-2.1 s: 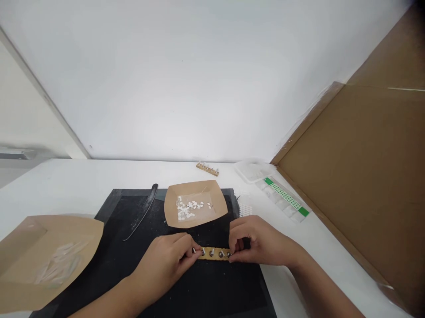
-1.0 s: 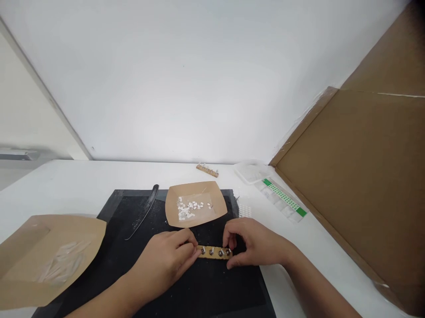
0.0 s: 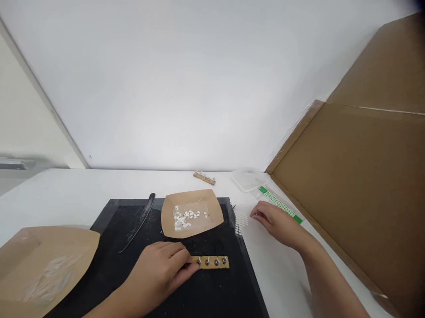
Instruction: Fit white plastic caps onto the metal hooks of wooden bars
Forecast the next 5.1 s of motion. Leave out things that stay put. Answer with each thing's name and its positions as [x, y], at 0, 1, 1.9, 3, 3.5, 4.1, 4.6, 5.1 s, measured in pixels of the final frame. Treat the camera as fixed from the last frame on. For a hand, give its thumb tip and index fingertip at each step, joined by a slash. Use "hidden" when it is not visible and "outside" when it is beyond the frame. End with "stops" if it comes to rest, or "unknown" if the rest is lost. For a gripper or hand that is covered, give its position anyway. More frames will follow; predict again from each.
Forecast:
clear sheet of white caps: [241, 224] [239, 226] [240, 233] [235, 233] [235, 231] stops
left hand: [196, 261]/[188, 265] [196, 264]/[193, 262] [194, 264]/[192, 263] [194, 273]/[191, 268] [190, 262]/[198, 250] [193, 273]/[200, 267] [193, 274]/[202, 270] [191, 268]/[202, 267]
right hand: [253, 213]/[252, 220] [242, 225]/[245, 225] [245, 233]/[248, 230] [247, 227]/[249, 232] [219, 243]/[220, 247] [204, 269]/[206, 272] [204, 267]/[204, 269] [206, 270]/[202, 268]

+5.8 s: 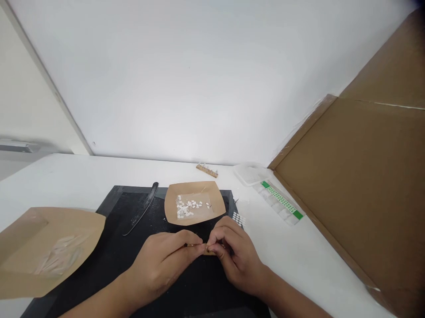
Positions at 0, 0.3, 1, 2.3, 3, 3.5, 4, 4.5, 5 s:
wooden bar with metal hooks: [209, 250] [209, 250] [203, 250] [198, 251] [204, 250] [208, 249] stops
left hand: [197, 249]/[206, 248] [194, 252]/[197, 241] [191, 248]/[192, 254] [192, 250]/[192, 253] [190, 249]/[192, 254] stops
right hand: [213, 243]/[211, 249] [210, 236]/[208, 238] [196, 241]/[196, 245] [196, 240]/[193, 245] [197, 246]/[193, 249] [227, 214]/[223, 216] [243, 220]/[246, 220] [243, 222]/[244, 226] [246, 220]/[248, 225]

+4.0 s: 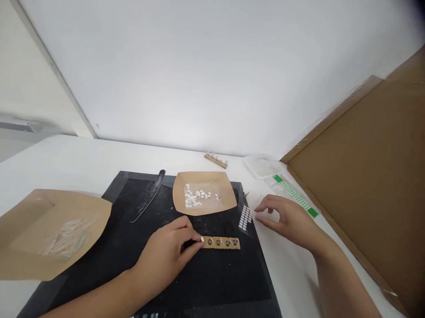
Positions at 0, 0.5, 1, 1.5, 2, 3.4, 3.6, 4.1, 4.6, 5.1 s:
small white plastic cap: hidden hidden hidden [225, 269] hidden hidden hidden [213, 240] stops
left hand: [197, 241]/[201, 245] [198, 241]/[200, 246] [198, 241]/[200, 246] [210, 261]/[211, 256] [211, 267]/[218, 264] [209, 247]/[210, 238] [211, 247]/[213, 234] [208, 241]/[211, 238] [206, 241]/[209, 234] [206, 242]/[208, 236]
right hand: [256, 215]/[258, 215] [256, 216]/[256, 221] [259, 215]/[260, 220] [226, 265]/[228, 266] [218, 267]/[220, 268] [227, 237]/[226, 240] [222, 237]/[221, 238] [217, 238]/[216, 241] stops

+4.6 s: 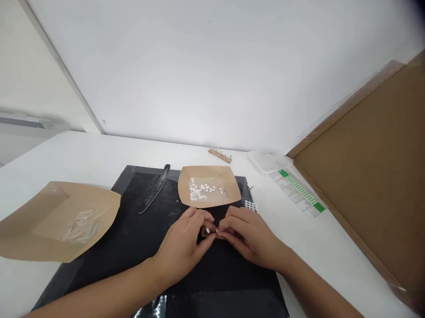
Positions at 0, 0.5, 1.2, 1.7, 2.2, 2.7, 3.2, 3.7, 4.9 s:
left hand: [210, 232]/[214, 226] [210, 233]/[213, 227] [210, 232]/[212, 228] [211, 233]/[213, 228] [210, 232]/[212, 228] [211, 231]/[212, 228] [210, 231]/[212, 228] [210, 231]/[212, 227] [216, 232]/[222, 236]
right hand: [222, 231]/[223, 234] [222, 230]/[222, 233] [223, 227]/[222, 231] [221, 229]/[221, 234] [222, 233]/[221, 237] [222, 234]/[222, 233] [221, 232]/[222, 232] [224, 228]/[228, 231] [262, 207]/[262, 212]

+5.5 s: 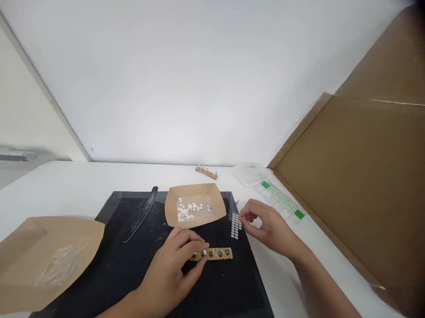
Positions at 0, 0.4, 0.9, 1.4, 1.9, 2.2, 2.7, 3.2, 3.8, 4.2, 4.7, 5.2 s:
small white plastic cap: [240, 216] [229, 230] [209, 255] [212, 252] [214, 250] [213, 254] stops
left hand: [202, 254]/[210, 251] [208, 261]/[211, 259] [203, 256]/[210, 258] [205, 257]/[209, 244] [211, 258]/[216, 257] [211, 254]/[212, 260] [211, 255]/[211, 261] [212, 254]/[211, 261] [212, 255]/[212, 261] [211, 255]/[213, 260] [210, 256]/[214, 261] [213, 254]/[215, 260]
right hand: [242, 219]/[242, 224] [211, 257]/[212, 259] [213, 256]/[214, 258] [222, 243]/[221, 245] [218, 247]/[218, 248] [218, 249]/[218, 250] [218, 251]/[219, 253] [218, 251]/[219, 254] [218, 250]/[219, 254] [218, 254]/[218, 256] [218, 260]/[215, 263] [220, 254]/[220, 255]

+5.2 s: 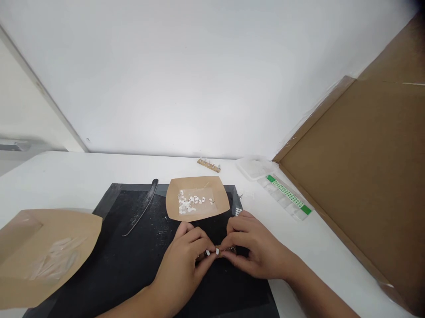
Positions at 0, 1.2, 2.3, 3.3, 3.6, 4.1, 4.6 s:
right hand: [224, 251]/[223, 252] [222, 256]/[223, 255] [223, 249]/[224, 255] [220, 244]/[219, 249] [219, 242]/[221, 244] [257, 207]/[256, 209] [248, 213]/[251, 216]

